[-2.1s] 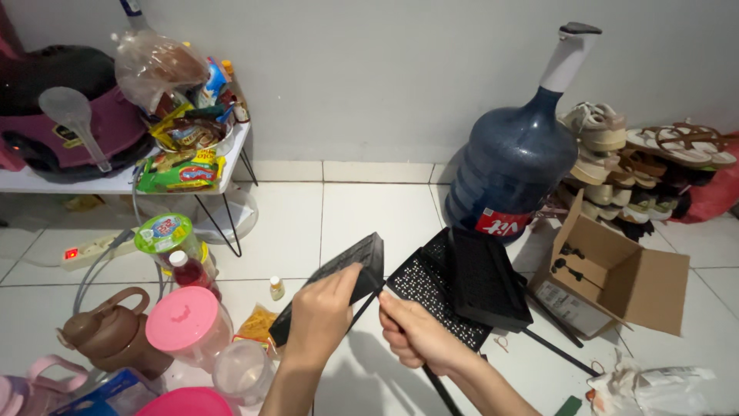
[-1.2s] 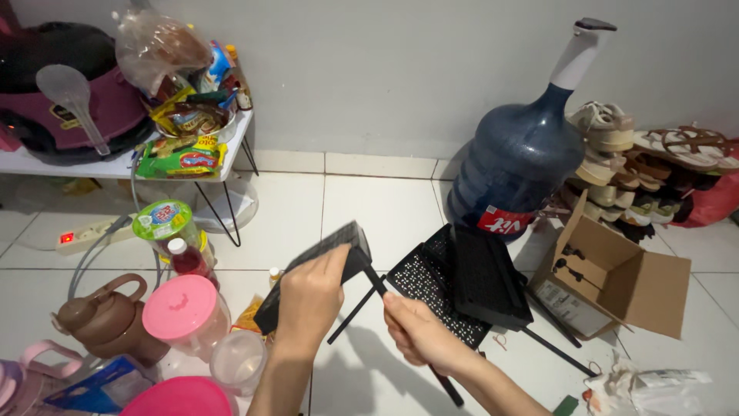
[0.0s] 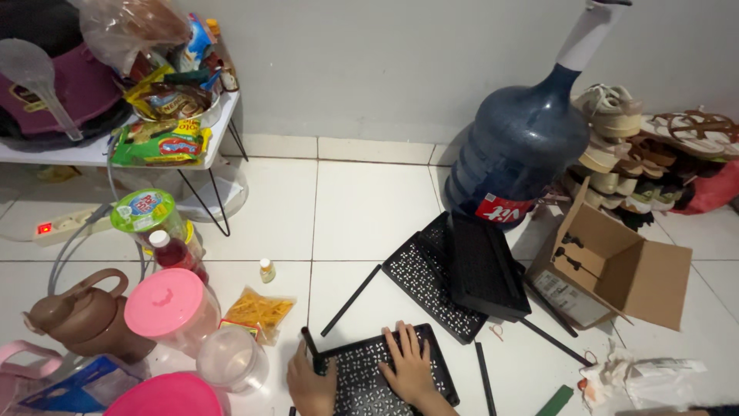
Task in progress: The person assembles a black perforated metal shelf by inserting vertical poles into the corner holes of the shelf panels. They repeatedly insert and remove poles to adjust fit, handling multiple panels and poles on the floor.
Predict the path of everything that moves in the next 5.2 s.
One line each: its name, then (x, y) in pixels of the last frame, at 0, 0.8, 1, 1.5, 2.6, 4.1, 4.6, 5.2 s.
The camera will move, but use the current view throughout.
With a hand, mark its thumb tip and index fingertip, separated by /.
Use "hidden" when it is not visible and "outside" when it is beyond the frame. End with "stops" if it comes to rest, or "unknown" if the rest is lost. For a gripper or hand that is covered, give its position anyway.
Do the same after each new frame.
black perforated shelf panel: (381, 376) (384, 368) (384, 368) (384, 368) (384, 368) (384, 368) (384, 368) (387, 352)
black pole: (351, 300) (351, 300) (351, 300) (357, 305) (445, 303) (433, 305) (435, 306) (460, 307)
left hand: (332, 360)/(302, 341) (330, 334)/(329, 353) (327, 338)/(326, 345) (323, 359)/(299, 344) (412, 383)/(382, 331) (430, 371)/(403, 321) (432, 372)/(403, 323) (388, 315)/(390, 307)
right hand: (380, 365)/(388, 328) (380, 357)/(389, 327) (378, 343)/(390, 318) (349, 315)/(345, 310) (450, 283)/(445, 306) (427, 289)/(426, 307) (424, 291)/(427, 313) (436, 300)/(437, 304)

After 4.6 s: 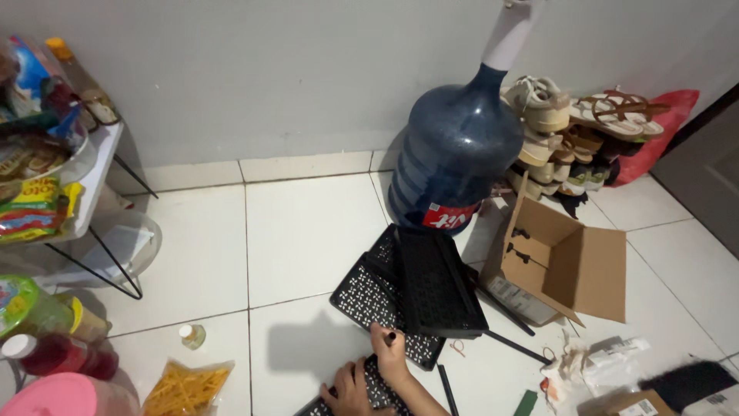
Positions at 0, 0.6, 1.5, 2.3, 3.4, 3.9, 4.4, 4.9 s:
black perforated shelf panel: (356, 398) (345, 396) (297, 337) (263, 352) (253, 283) (195, 333) (199, 347) (194, 382)
black pole: (388, 343) (409, 354) (395, 365) (370, 366) (364, 331) (369, 332) (388, 353) (392, 338)
left hand: (396, 408)/(359, 357) (339, 359)/(340, 348) (316, 331)/(316, 309) (294, 326)/(294, 308) (246, 294)/(245, 279) (221, 296)/(221, 279) (227, 305)/(225, 288) (244, 322)/(256, 302)
right hand: (375, 325)/(381, 349) (384, 350)/(386, 352) (394, 383)/(404, 366) (381, 378)/(380, 365) (377, 368)/(385, 344) (363, 369)/(384, 348) (383, 351)/(390, 381) (392, 360)/(380, 361)

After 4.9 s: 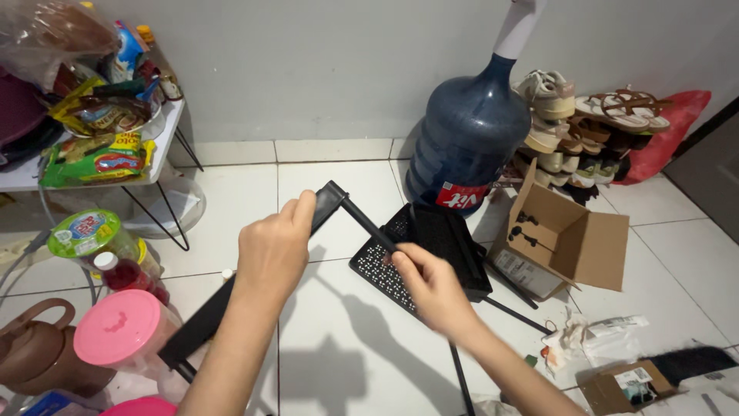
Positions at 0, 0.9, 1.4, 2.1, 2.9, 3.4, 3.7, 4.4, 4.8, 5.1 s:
black perforated shelf panel: (252, 276) (249, 275) (306, 301) (322, 360) (327, 355) stops
black pole: (192, 377) (192, 379) (217, 382) (243, 327) (251, 318) stops
black pole: (398, 254) (393, 264) (411, 305) (375, 291) (363, 313) (388, 303) (380, 307) (385, 300) (376, 296) (381, 291)
left hand: (293, 224)/(303, 207) (281, 219)/(292, 196) (344, 250)/(347, 236) (354, 352)/(336, 322) (381, 359)/(355, 322) (382, 343)/(358, 314) (382, 342)/(358, 319) (380, 345)/(358, 315) (384, 310)/(345, 274) (398, 271)/(397, 272)
right hand: (397, 254)/(389, 261) (393, 279)/(394, 260) (382, 291)/(395, 255) (378, 354)/(394, 353) (353, 293)/(358, 303) (376, 289)/(380, 308) (369, 288)/(374, 304) (375, 284)/(378, 304) (366, 284)/(372, 286) (398, 234)/(406, 205)

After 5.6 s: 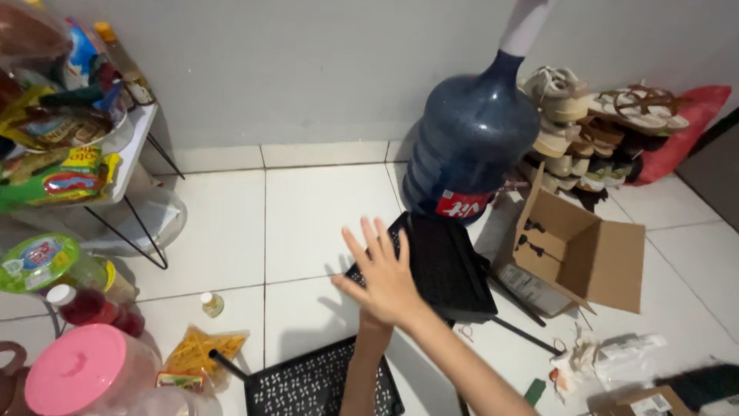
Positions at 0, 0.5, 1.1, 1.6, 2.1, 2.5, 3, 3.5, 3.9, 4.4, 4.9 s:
black pole: hidden hidden (373, 308) hidden hidden hidden (369, 330) (383, 322) (387, 323) (392, 319) hidden
left hand: (393, 295)/(383, 278) (397, 300)/(397, 298) (384, 302)/(389, 301) (401, 307)/(392, 293) (396, 305)/(393, 305) (395, 304)/(392, 306) (395, 341)/(374, 315) (379, 409)/(344, 338) (382, 404)/(343, 339) (383, 402)/(344, 335) (386, 405)/(348, 339)
right hand: (334, 279)/(352, 226) (337, 252)/(363, 272) (364, 257)/(374, 272) (388, 311)/(397, 306) (381, 310)/(386, 312) (395, 292)/(387, 309) (380, 307)/(384, 310) (386, 325)/(392, 319) (381, 329)/(388, 320) (379, 338)/(389, 326) (386, 345)/(370, 321)

